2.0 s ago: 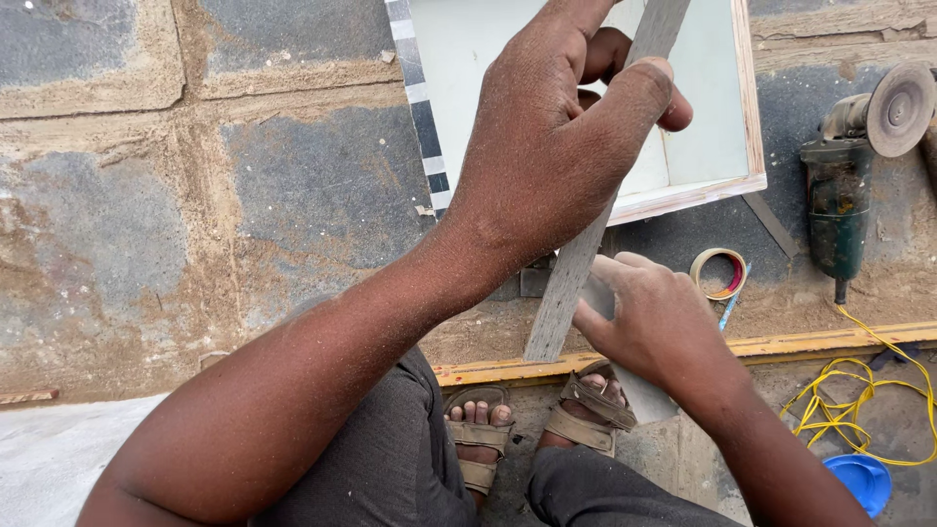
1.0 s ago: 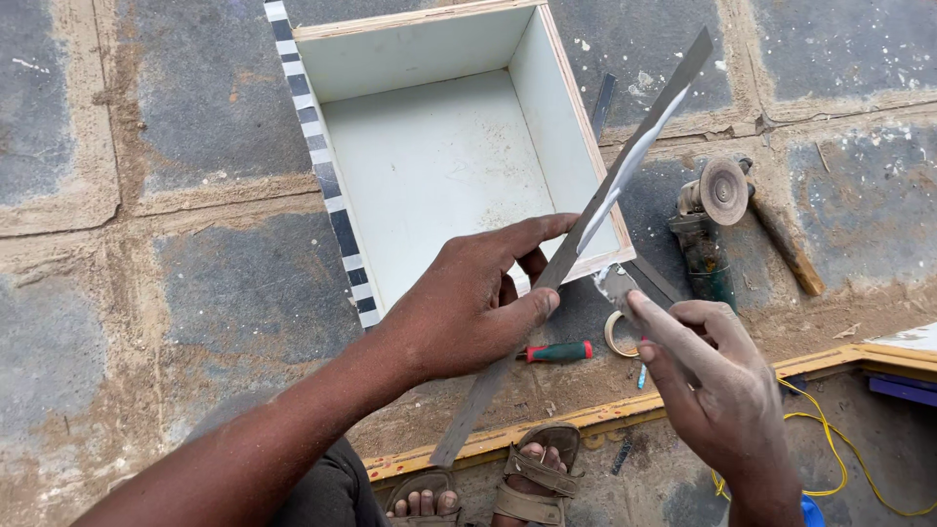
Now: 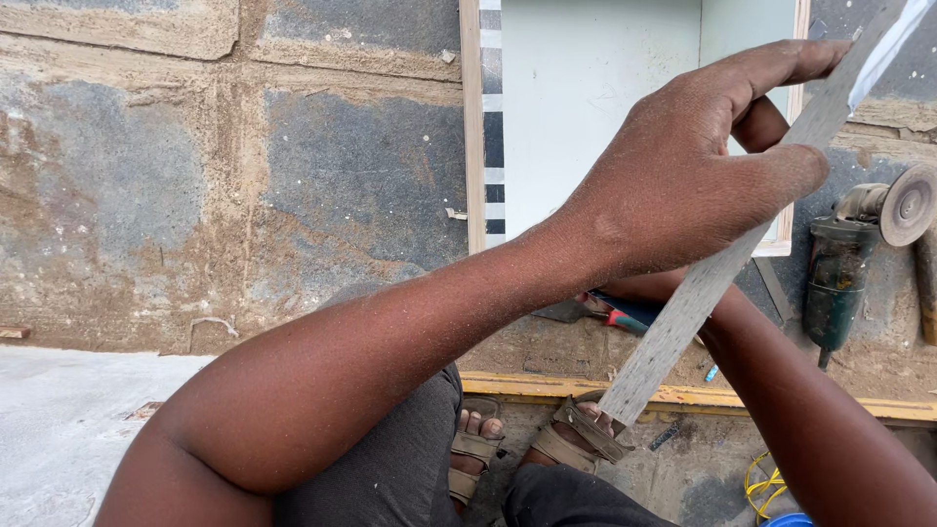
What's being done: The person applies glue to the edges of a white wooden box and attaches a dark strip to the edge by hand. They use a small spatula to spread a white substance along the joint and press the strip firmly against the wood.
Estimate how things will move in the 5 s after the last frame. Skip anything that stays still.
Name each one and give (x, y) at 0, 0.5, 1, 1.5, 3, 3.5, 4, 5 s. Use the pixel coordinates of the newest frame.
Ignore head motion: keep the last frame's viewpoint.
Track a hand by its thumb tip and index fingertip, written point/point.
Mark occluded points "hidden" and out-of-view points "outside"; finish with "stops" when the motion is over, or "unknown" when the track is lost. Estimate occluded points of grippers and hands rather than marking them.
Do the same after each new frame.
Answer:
long dark edge-banding strip with gray back: (813, 129) (806, 136) (768, 140) (769, 144) (717, 173) stops
flat laminate glue spreader: (720, 321) (698, 325) (640, 317) (587, 310) (759, 294) (743, 293) (781, 287) (691, 298)
left hand: (791, 168)/(809, 46) (790, 174)/(824, 45) (744, 177)/(783, 67) (750, 183)/(798, 64) (704, 207)/(741, 104) (704, 206)/(751, 101) (707, 211)/(757, 111) (697, 209)/(742, 124)
right hand: (592, 246)/(608, 245) (696, 309)/(705, 280) (656, 321)/(660, 286) (601, 330)/(589, 311) (757, 314)/(767, 282) (745, 310)/(754, 282) (773, 307)/(792, 272) (696, 326)/(699, 299)

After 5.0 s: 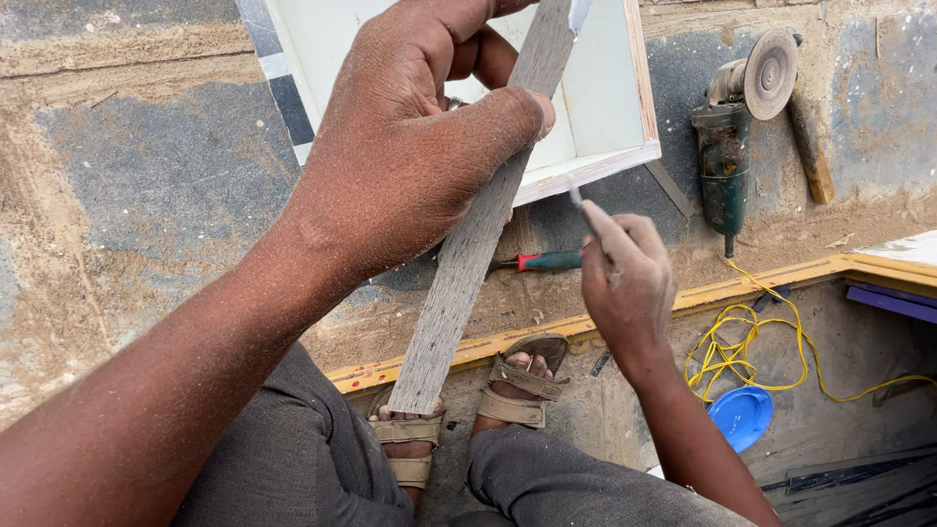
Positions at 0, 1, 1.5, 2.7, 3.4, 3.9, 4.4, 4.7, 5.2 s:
long dark edge-banding strip with gray back: (537, 66) (552, 41) (575, 137) (539, 259) (534, 271) (534, 274) (545, 262) (540, 268) (562, 243)
flat laminate glue spreader: (584, 209) (632, 219) (665, 226) (775, 187) (750, 174) (752, 179) (789, 176) (713, 180) (639, 223)
left hand: (522, 108)/outside (546, 85)/(535, 71) (552, 183)/(580, 70) (505, 305)/(550, 223) (486, 325)/(545, 244) (496, 325)/(550, 239) (512, 305)/(550, 227) (513, 310)/(567, 226) (527, 294)/(576, 207)
right hand: (595, 236)/(592, 208) (431, 298)/(408, 260) (661, 231)/(673, 195) (768, 202)/(792, 166) (747, 210)/(774, 172) (742, 221)/(763, 183) (785, 209)/(808, 172) (719, 220)/(733, 183) (638, 259)/(661, 218)

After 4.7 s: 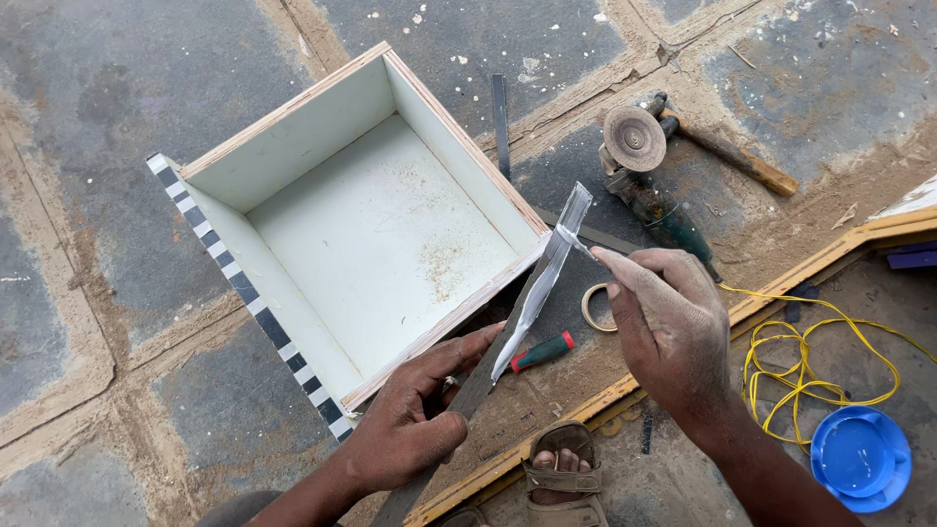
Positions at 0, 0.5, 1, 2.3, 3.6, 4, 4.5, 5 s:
long dark edge-banding strip with gray back: (480, 376) (486, 350) (500, 351) (468, 353) (491, 395) (486, 399) (482, 402) (437, 355)
flat laminate glue spreader: (589, 252) (550, 308) (599, 232) (505, 393) (546, 360) (539, 372) (530, 415) (510, 403)
left hand: (457, 423)/(501, 330) (462, 405)/(496, 315) (473, 414)/(500, 328) (445, 312)/(479, 277) (471, 369)/(507, 315) (472, 345)/(506, 324) (461, 327)/(489, 308) (383, 259)/(419, 226)
right hand: (614, 279)/(604, 248) (568, 336)/(560, 298) (620, 252)/(612, 225) (528, 403)/(510, 376) (566, 372)/(549, 346) (562, 380)/(540, 357) (551, 429)/(520, 404) (515, 439)/(494, 404)

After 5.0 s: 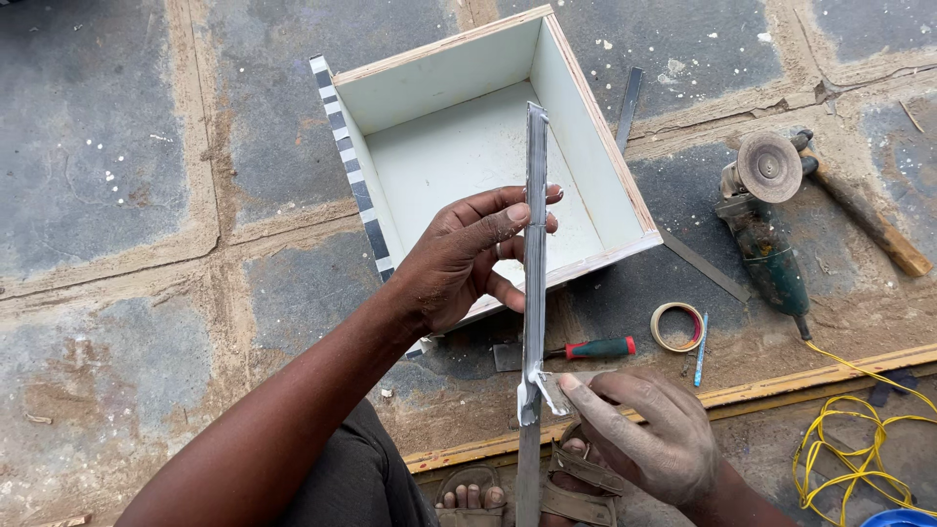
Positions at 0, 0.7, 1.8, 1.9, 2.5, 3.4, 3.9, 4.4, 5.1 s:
long dark edge-banding strip with gray back: (534, 322) (541, 312) (541, 321) (541, 320) (495, 256) (488, 265) (500, 275) (533, 314) (521, 289)
flat laminate glue spreader: (586, 391) (638, 317) (593, 350) (588, 360) (553, 411) (583, 385) (594, 431) (563, 300) (556, 371)
left hand: (519, 216)/(550, 196) (578, 253)/(573, 219) (535, 210)/(571, 186) (533, 208)/(569, 184) (459, 150)/(495, 122) (437, 141)/(472, 112) (451, 149)/(481, 126) (498, 181)/(525, 167) (466, 165)/(484, 155)
right hand: (578, 427)/(573, 387) (575, 383)/(551, 362) (596, 366)/(578, 346) (594, 376)/(573, 356) (540, 474)/(510, 422) (587, 408)/(587, 383) (588, 441)/(575, 420) (582, 313)/(574, 292) (577, 383)/(564, 363)

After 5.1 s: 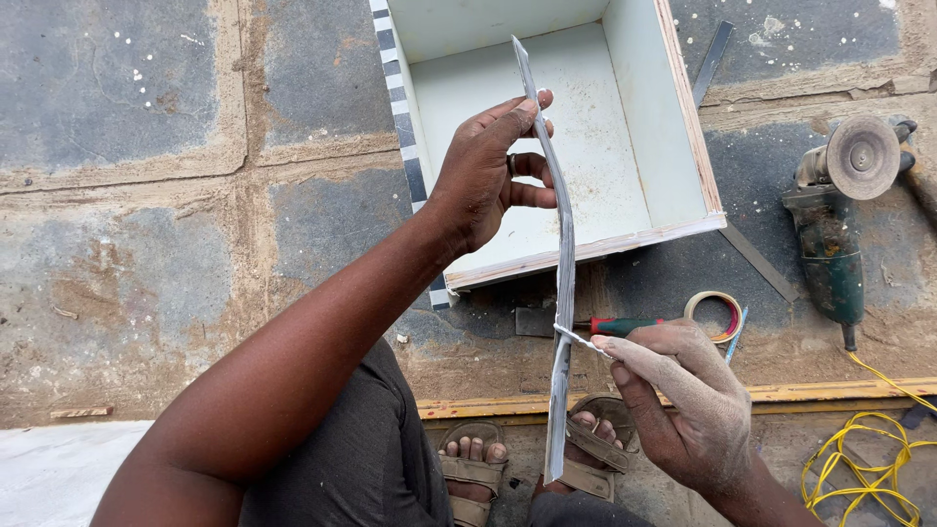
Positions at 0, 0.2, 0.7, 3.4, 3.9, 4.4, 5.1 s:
long dark edge-banding strip with gray back: (567, 256) (561, 240) (551, 221) hidden (695, 254) (587, 268) (578, 272)
flat laminate glue spreader: (597, 348) (587, 367) (579, 401) outside hidden hidden hidden
left hand: (532, 109)/(549, 101) (519, 98)/(536, 92) (498, 80)/(518, 69) unknown
right hand: (618, 364)/(609, 341) (610, 382)/(599, 357) (594, 418)/(576, 387) outside (828, 468)/(853, 451) (736, 287)/(742, 262) (704, 281)/(707, 250)

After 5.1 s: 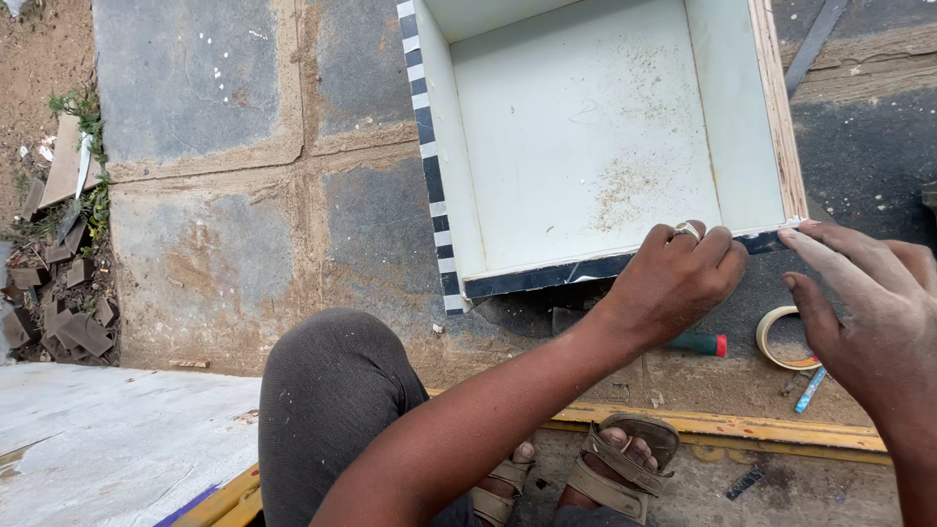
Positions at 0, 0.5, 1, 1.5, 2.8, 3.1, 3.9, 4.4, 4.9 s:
long dark edge-banding strip with gray back: (627, 263) (640, 262) (618, 265) (613, 267) (679, 259) (694, 258) stops
roll of masking tape: (791, 338) (791, 338) (791, 338) (791, 338) (791, 338) (806, 360) (669, 358) (675, 362) (738, 339)
left hand: (723, 263)/(725, 253) (478, 282)/(485, 283) (465, 300)/(471, 295) (455, 313)/(470, 304) (454, 328)/(457, 312) (472, 343)/(480, 265) (650, 363)/(653, 323) (653, 347)/(648, 334) (755, 236)/(759, 225)
right hand: (793, 282)/(801, 243) (738, 270)/(735, 231) (749, 271)/(742, 242) (754, 273)/(747, 239) (813, 299)/(848, 229) (779, 370)/(809, 361) (657, 413)/(666, 394) (656, 418)/(671, 397) (750, 306)/(741, 306)

